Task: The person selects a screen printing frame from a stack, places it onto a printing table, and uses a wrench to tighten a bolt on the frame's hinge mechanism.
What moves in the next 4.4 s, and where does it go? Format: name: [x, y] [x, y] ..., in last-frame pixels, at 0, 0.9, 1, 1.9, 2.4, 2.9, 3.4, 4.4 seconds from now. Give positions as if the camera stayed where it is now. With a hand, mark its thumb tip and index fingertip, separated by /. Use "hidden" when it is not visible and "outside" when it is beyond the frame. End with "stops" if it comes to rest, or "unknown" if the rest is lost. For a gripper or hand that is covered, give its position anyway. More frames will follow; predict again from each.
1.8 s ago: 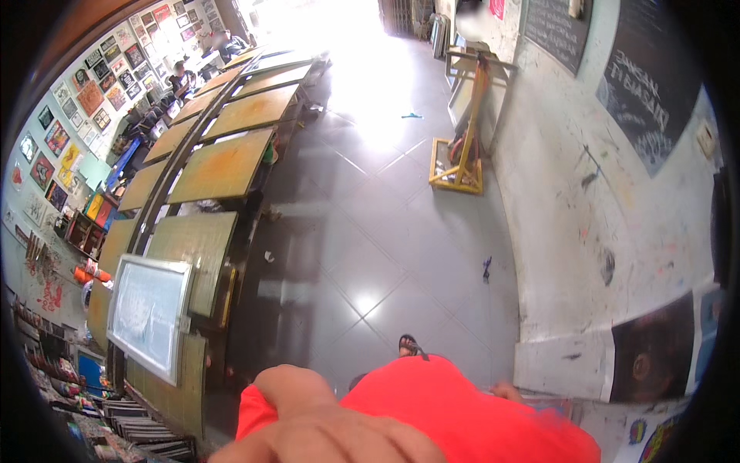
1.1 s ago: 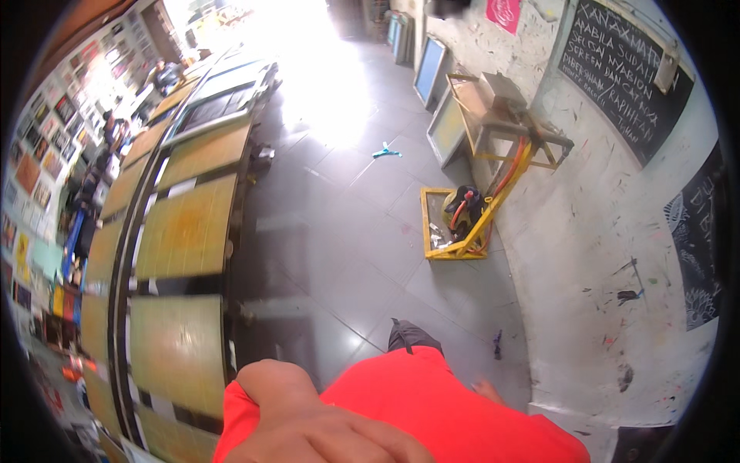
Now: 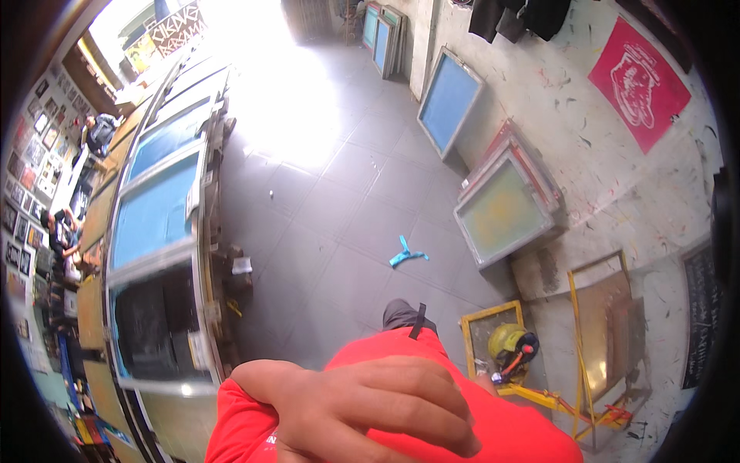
blue mesh screen frame: [382, 46] [382, 46] [382, 46] [382, 46] [385, 35] [388, 36] [386, 37] [412, 46]
left hand: outside/[428, 462] [284, 56]/[285, 54] [286, 35]/[287, 32] [297, 84]/[295, 89] [300, 30]/[300, 33] [291, 33]/[290, 36] [301, 27]/[300, 30] [317, 22]/[315, 26]
right hand: [464, 375]/[472, 373] [387, 131]/[392, 132] [398, 160]/[404, 164] [377, 27]/[386, 28] [387, 27]/[398, 23] [390, 28]/[397, 26] [386, 34]/[393, 30] [418, 51]/[423, 49]

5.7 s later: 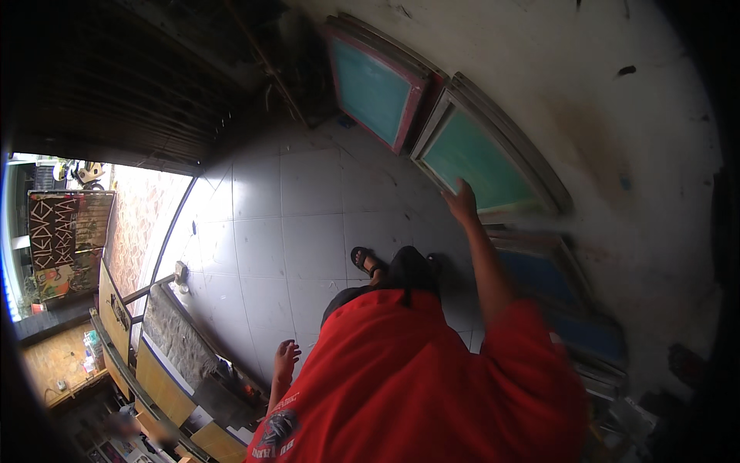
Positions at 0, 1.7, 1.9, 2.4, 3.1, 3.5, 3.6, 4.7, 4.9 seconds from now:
teal mesh screen frame: [476, 160] [193, 138] [113, 230] [126, 332] [160, 364] [165, 376] [164, 376] [170, 372] [170, 372]
slotted metal bracket: hidden hidden hidden [189, 298] [175, 328] [175, 349] [174, 350] [164, 360] [164, 360]
dark metal bolt: hidden hidden hidden hidden [139, 282] [139, 306] [138, 308] [140, 314] [140, 314]
left hand: [293, 343]/[295, 340] [253, 210]/[254, 218] [216, 263]/[219, 270] [187, 385]/[195, 381] [196, 398]/[205, 401] [201, 409]/[210, 413] [201, 410]/[209, 413] [271, 350]/[277, 348] [288, 341]/[295, 337]
right hand: [445, 192]/[459, 179] [111, 125]/[116, 133] [35, 225]/[32, 235] [146, 222]/[149, 220] [140, 301]/[146, 292] [138, 325]/[142, 314] [137, 326]/[142, 316] [116, 284]/[116, 280] [118, 290]/[118, 288]

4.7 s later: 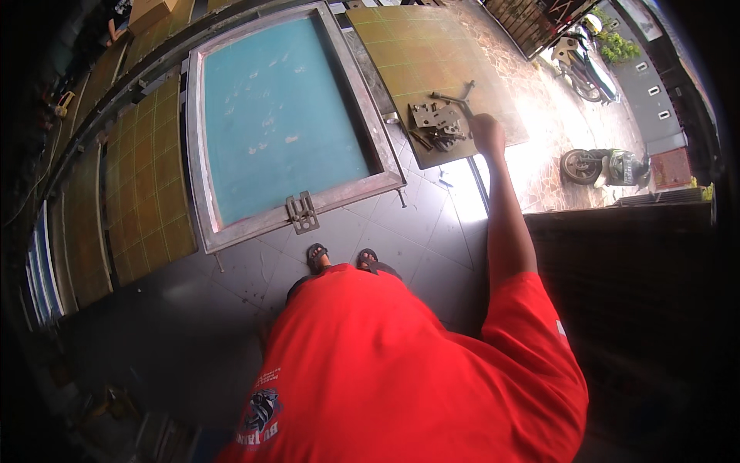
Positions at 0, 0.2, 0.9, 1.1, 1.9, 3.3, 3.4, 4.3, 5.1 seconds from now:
metal wrench: [460, 120] [460, 120] [460, 120] [465, 117] [329, 242] [318, 239] [316, 239] [297, 228] [327, 214]
left hand: [275, 324]/[275, 322] [281, 337]/[282, 337] [281, 354]/[284, 354] [284, 360]/[286, 360] [242, 272]/[220, 254] [236, 254]/[214, 233] stops
right hand: [469, 121]/[473, 120] [457, 108]/[459, 105] [475, 116]/[485, 114] [466, 129]/[477, 129] [336, 257]/[333, 250] [314, 251]/[314, 252] [312, 251]/[312, 252] [282, 234]/[279, 236] [320, 232]/[317, 236]

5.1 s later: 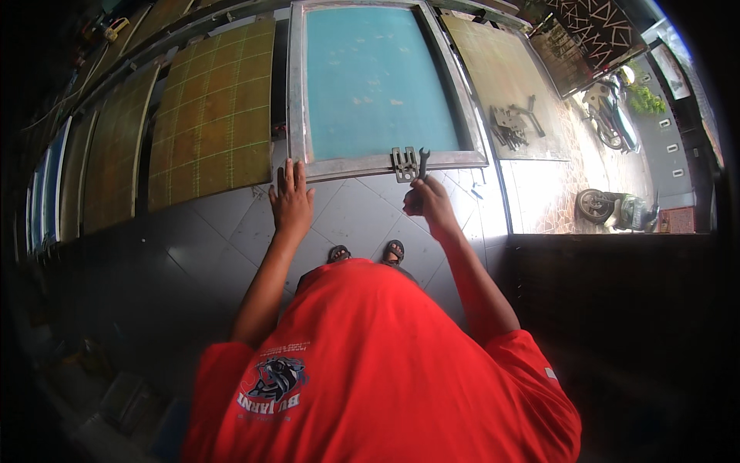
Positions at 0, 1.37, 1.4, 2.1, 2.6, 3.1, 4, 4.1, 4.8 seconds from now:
metal wrench: [422, 169] [406, 154] [405, 154] [397, 154] [410, 151] [410, 152] [395, 156] [396, 155] [409, 156]
right hand: [419, 180]/[412, 185] [415, 165]/[420, 164] [416, 166]/[419, 163] [404, 169]/[406, 166] [413, 168]/[418, 164] [415, 168]/[418, 166] [397, 170]/[403, 165] [399, 169]/[404, 162] [399, 176]/[419, 161]

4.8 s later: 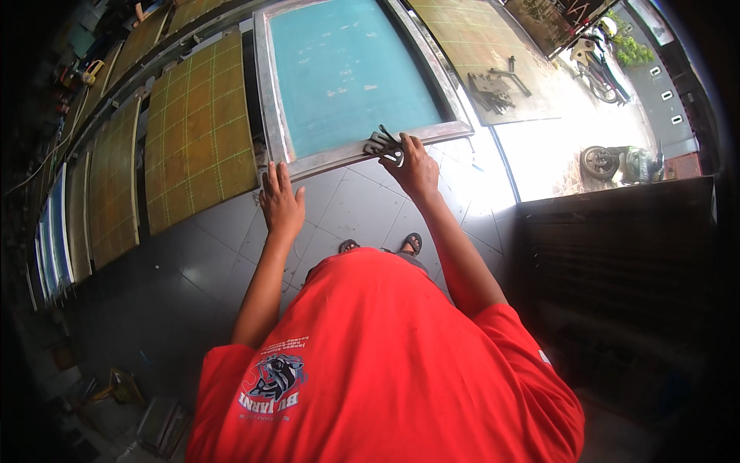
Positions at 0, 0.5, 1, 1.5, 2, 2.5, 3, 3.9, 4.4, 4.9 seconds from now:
metal wrench: [391, 138] [397, 138] [476, 131] [486, 130] [484, 125] [478, 132] [505, 86] [476, 137] [487, 128] [475, 135]
slotted metal bracket: [383, 147] [396, 143] [468, 133] [464, 138] [465, 136] [465, 134] [489, 88] stops
right hand: [384, 160]/[402, 141] [391, 156]/[415, 148] [458, 140]/[481, 142] [476, 140]/[474, 141] [478, 133]/[476, 139] [472, 138]/[473, 144] [497, 92]/[495, 94] [491, 138]/[485, 136] [502, 128]/[496, 127] [488, 134]/[483, 133]

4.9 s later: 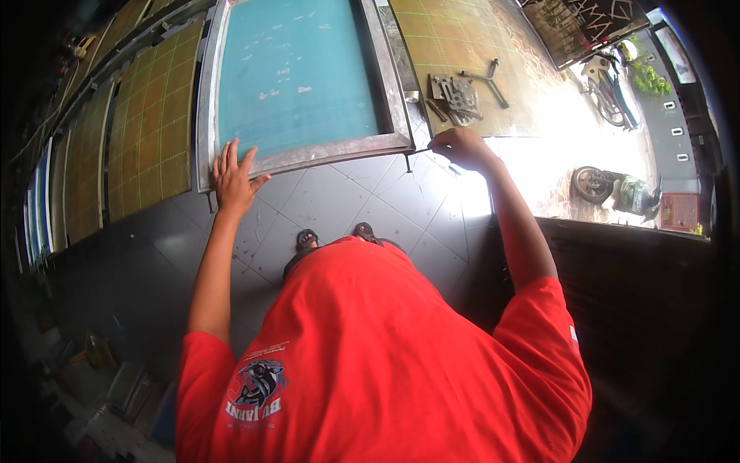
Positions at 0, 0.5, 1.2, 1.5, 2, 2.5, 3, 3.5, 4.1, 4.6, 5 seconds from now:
metal wrench: [423, 149] [424, 152] [415, 149] [430, 157] [451, 169] [418, 151] [427, 153] [383, 167] [220, 186] [210, 188] hidden
left hand: [271, 176]/[251, 146] [273, 176]/[252, 155] [268, 176]/[247, 156] [270, 177]/[247, 157] [275, 175]/[253, 154] [272, 176]/[251, 155] [272, 173]/[250, 153] [231, 185]/[200, 175] [190, 180]/[193, 163] [220, 164]/[224, 143] [218, 161]/[223, 141]
right hand: [438, 150]/[434, 148] [439, 153]/[434, 151] [423, 150]/[432, 154] [407, 161]/[402, 155] [436, 171]/[431, 176] [411, 152]/[399, 158] [405, 155]/[408, 157] [397, 182]/[392, 172] [239, 178]/[239, 180] [217, 184]/[222, 176] [216, 185]/[216, 175]

